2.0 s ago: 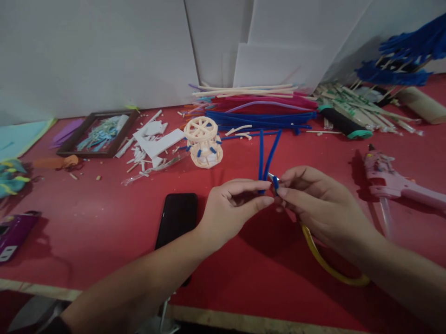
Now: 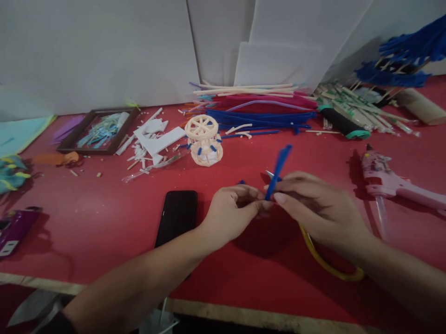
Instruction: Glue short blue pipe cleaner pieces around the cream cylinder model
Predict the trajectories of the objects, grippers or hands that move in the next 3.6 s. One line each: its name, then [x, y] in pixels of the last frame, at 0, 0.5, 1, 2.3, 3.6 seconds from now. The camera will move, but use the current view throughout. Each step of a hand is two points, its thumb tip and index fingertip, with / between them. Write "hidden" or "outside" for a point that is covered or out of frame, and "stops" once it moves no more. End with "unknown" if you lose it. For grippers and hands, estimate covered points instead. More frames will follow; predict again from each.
pair of blue pipe cleaners: [277, 173] [250, 161] [252, 162] [246, 170] [244, 176]
short blue pipe cleaner piece: hidden [270, 184] hidden [265, 193] hidden
left hand: [284, 207]/[264, 202] [275, 191]/[257, 193] [279, 194]/[258, 193] [282, 202]/[261, 205] [283, 198]/[270, 193]
right hand: [275, 192]/[267, 198] [270, 192]/[272, 189] [267, 198]/[268, 195] [270, 205]/[273, 191] [273, 202]/[272, 210]

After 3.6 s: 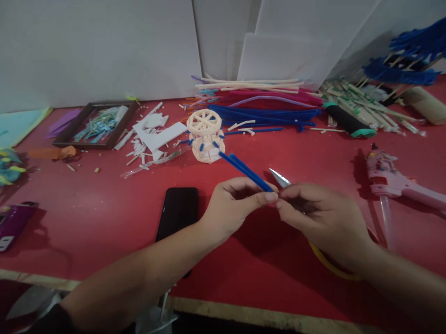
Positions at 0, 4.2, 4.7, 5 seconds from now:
pair of blue pipe cleaners: [247, 173] [292, 200] stops
left hand: [290, 196]/[275, 191] [296, 239]/[306, 220] [294, 236]/[305, 216] [294, 237]/[305, 216]

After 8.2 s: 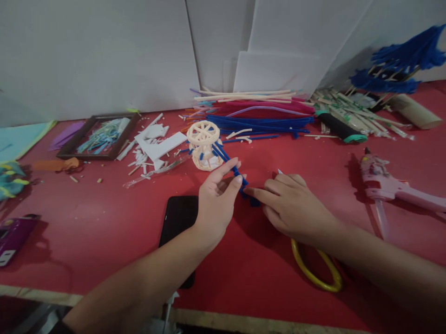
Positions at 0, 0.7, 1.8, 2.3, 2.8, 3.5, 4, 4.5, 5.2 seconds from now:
pair of blue pipe cleaners: [228, 161] [239, 159] [240, 159] [237, 159] [270, 136] [274, 153] stops
small bunch of short blue pipe cleaner pieces: hidden [258, 189] [263, 191] [253, 199] [253, 199] [253, 199] [253, 199] hidden hidden
cream cylinder model: [205, 145] [205, 145] [205, 145] [205, 145] [205, 145] [202, 144] [209, 144] [252, 166] [250, 170]
pink hot glue gun: [386, 186] [386, 186] [386, 186] [386, 186] [386, 186] [383, 175] [382, 170] [368, 187] [338, 224]
left hand: [242, 176]/[237, 159] [264, 190]/[257, 169] [258, 193]/[257, 171] [242, 176]/[247, 170] [233, 171]/[235, 172] [215, 158]/[183, 145] [224, 158]/[201, 150] [267, 192]/[237, 171] [270, 197]/[245, 175]
right hand: [261, 199]/[243, 193] [268, 192]/[263, 201] [264, 199]/[262, 204] [259, 188]/[263, 197] [261, 149]/[272, 158] unknown

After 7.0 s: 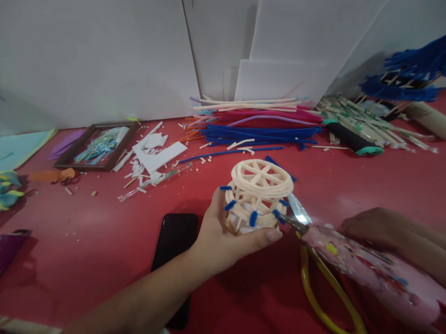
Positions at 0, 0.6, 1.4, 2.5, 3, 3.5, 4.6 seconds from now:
cream cylinder model: [257, 196] [260, 197] [255, 196] [250, 198] [221, 179] [212, 173] [249, 188]
pink hot glue gun: [366, 267] [358, 264] [349, 262] [339, 262] [374, 221] [410, 219] [410, 219]
left hand: [284, 233]/[246, 194] [286, 235]/[248, 197] [280, 232]/[248, 193] [274, 214]/[248, 195] [235, 186]/[231, 173] [235, 182]/[211, 173] [275, 221]/[234, 191]
right hand: [368, 252]/[338, 244] [364, 246]/[338, 242] [360, 257]/[333, 239] [367, 275]/[333, 236] [383, 231]/[353, 203] [361, 193]/[354, 187] [297, 222]/[298, 227]

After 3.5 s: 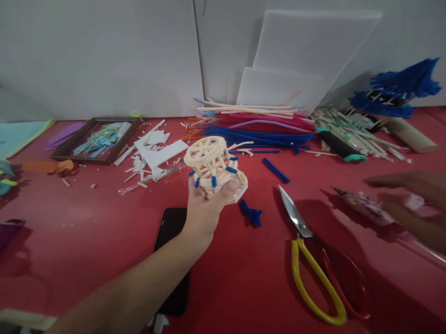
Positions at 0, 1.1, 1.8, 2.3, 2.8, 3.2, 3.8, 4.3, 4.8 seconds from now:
cream cylinder model: [215, 170] [250, 185] [253, 187] [251, 187] [258, 190] [259, 191] [261, 192] [264, 194] [266, 196]
short blue pipe cleaner piece: hidden [298, 214] [300, 208] [291, 214] [283, 214] [280, 215] [278, 216] [282, 221] [285, 226]
left hand: [238, 178]/[214, 170] [273, 214]/[235, 187] [275, 217]/[238, 186] [271, 216]/[237, 187] [274, 223]/[240, 188] [276, 224]/[238, 188] [275, 225]/[240, 188] [279, 230]/[241, 185] [279, 230]/[242, 187]
right hand: [349, 194]/[343, 189] [293, 214]/[293, 221] [300, 209]/[302, 219] [289, 218]/[285, 219] [288, 219]/[292, 216] [285, 218]/[292, 213] [281, 218]/[291, 216] stops

